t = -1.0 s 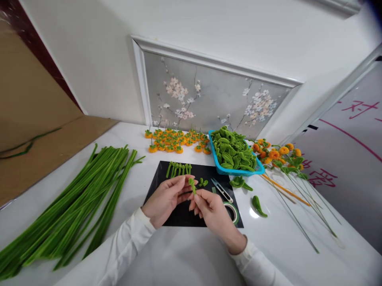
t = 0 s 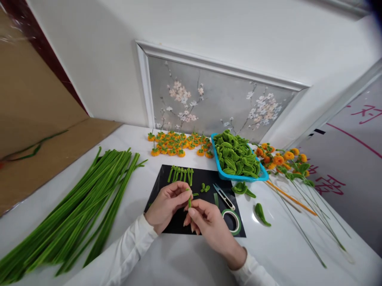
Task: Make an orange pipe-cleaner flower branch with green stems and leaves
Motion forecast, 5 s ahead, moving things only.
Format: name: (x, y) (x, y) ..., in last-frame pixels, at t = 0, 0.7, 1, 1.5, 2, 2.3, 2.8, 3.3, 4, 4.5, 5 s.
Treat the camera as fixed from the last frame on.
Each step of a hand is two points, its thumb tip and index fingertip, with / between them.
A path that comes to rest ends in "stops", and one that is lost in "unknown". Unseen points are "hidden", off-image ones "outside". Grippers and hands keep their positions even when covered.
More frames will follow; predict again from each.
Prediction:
green pipe-cleaner stem piece: (190, 201) (197, 184) (197, 180) stops
green pipe-cleaner stem piece: hidden (171, 201) (171, 201) (171, 201) (171, 201) (171, 201) (171, 201) (185, 204) (192, 194) stops
left hand: (193, 192)/(191, 193) (178, 175)/(182, 173) (177, 179)/(180, 177) (189, 199)/(199, 193) (190, 201)/(200, 196) (191, 212)/(192, 224) (162, 174)/(169, 174) (191, 199)/(188, 209) (193, 197)/(192, 199) stops
right hand: (189, 208)/(186, 216) (195, 189)/(191, 195) (196, 187)/(196, 187) (196, 183)/(197, 184) (197, 193)/(192, 192) (187, 211)/(184, 212) (188, 197)/(185, 193) (202, 190)/(197, 191) (192, 197)/(192, 205) stops

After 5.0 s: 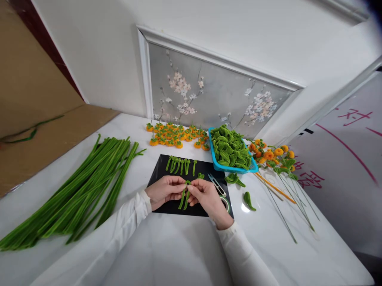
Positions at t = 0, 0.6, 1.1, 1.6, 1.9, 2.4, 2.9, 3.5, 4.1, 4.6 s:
green pipe-cleaner stem piece: (187, 185) (186, 182) (184, 187) (183, 192) (183, 193) (182, 194) (184, 192) (184, 195) (187, 192) (186, 183)
left hand: (188, 186)/(187, 187) (187, 183)/(186, 185) (187, 182)/(189, 178) (187, 183)/(186, 182) (187, 183)/(186, 183) (187, 183)/(185, 184) (187, 180)/(186, 182) (188, 184)/(183, 188) (189, 181)/(188, 183) (188, 182)/(187, 183)

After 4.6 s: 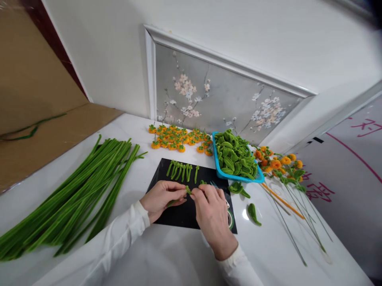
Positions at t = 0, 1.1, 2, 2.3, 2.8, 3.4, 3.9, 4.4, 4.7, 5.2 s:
green pipe-cleaner stem piece: (188, 191) (193, 197) (195, 194) (197, 198) (192, 189) (190, 195) (193, 193) (190, 189) (192, 186) (188, 187)
left hand: (191, 192)/(189, 192) (192, 198)/(193, 204) (193, 194)/(194, 191) (194, 196)/(199, 197) (187, 188)/(191, 184) (185, 194)/(194, 180) (187, 192)/(194, 182) (183, 187)/(186, 179) (189, 188)/(192, 183) (184, 186)/(189, 188)
right hand: (196, 194)/(192, 192) (194, 190)/(197, 196) (197, 191)/(202, 203) (198, 195)/(203, 207) (198, 193)/(191, 191) (198, 192)/(190, 190) (200, 191)/(191, 192) (194, 196)/(187, 198) (199, 192)/(190, 190) (196, 196)/(188, 196)

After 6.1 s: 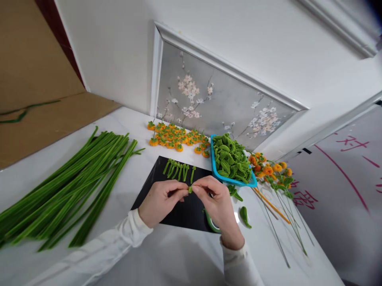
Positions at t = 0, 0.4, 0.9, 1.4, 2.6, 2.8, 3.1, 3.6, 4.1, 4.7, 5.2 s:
green pipe-cleaner stem piece: (190, 189) (186, 189) (194, 198) (187, 187) (194, 196) (190, 188) (187, 183) (186, 184) (187, 183) (184, 185) (184, 187)
left hand: (187, 191)/(190, 195) (187, 192)/(187, 201) (188, 198)/(193, 207) (182, 187)/(186, 192) (188, 195)/(192, 204) (184, 189)/(189, 194) (183, 186)/(187, 187) (183, 186)/(189, 184) (184, 186)/(187, 182) (184, 188)/(188, 188) (188, 190)/(187, 190)
right hand: (195, 187)/(192, 190) (193, 191)/(187, 195) (192, 188)/(193, 190) (194, 193)/(188, 196) (192, 184)/(197, 199) (193, 184)/(194, 197) (192, 187)/(188, 195) (190, 190)/(184, 193) (193, 188)/(187, 189) (190, 192)/(182, 190) (193, 188)/(190, 193)

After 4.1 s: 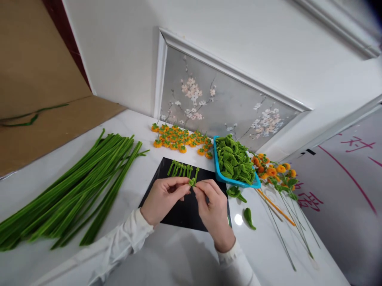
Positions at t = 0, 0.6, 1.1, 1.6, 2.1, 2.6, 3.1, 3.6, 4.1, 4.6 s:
green pipe-cleaner stem piece: (192, 183) (189, 185) (190, 187) (188, 187) (186, 184) (188, 183) (192, 183) (191, 185) (191, 190) (189, 194)
left hand: (189, 186)/(192, 182) (189, 189)/(193, 188) (194, 190)/(193, 190) (191, 189)/(192, 191) (188, 186)/(191, 187) (189, 188)/(193, 190) (185, 188)/(193, 184) (188, 187)/(193, 185) (194, 193)/(195, 195) (196, 194)/(195, 195)
right hand: (198, 188)/(193, 189) (195, 192)/(188, 190) (198, 188)/(195, 193) (197, 193)/(189, 192) (195, 190)/(188, 188) (190, 189)/(189, 191) (192, 186)/(192, 184) (198, 185)/(195, 180) (198, 188)/(189, 191) (199, 188)/(189, 191)

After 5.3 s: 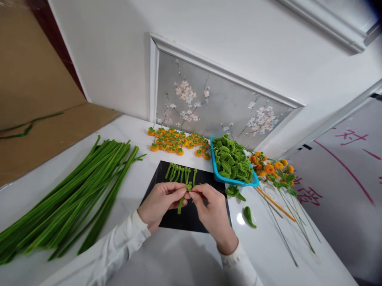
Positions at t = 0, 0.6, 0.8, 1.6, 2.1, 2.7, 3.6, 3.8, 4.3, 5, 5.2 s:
green pipe-cleaner stem piece: (184, 195) (190, 188) (185, 188) (184, 194) (185, 194) (187, 193) (188, 192) (188, 191) (184, 192) (185, 194) (190, 191)

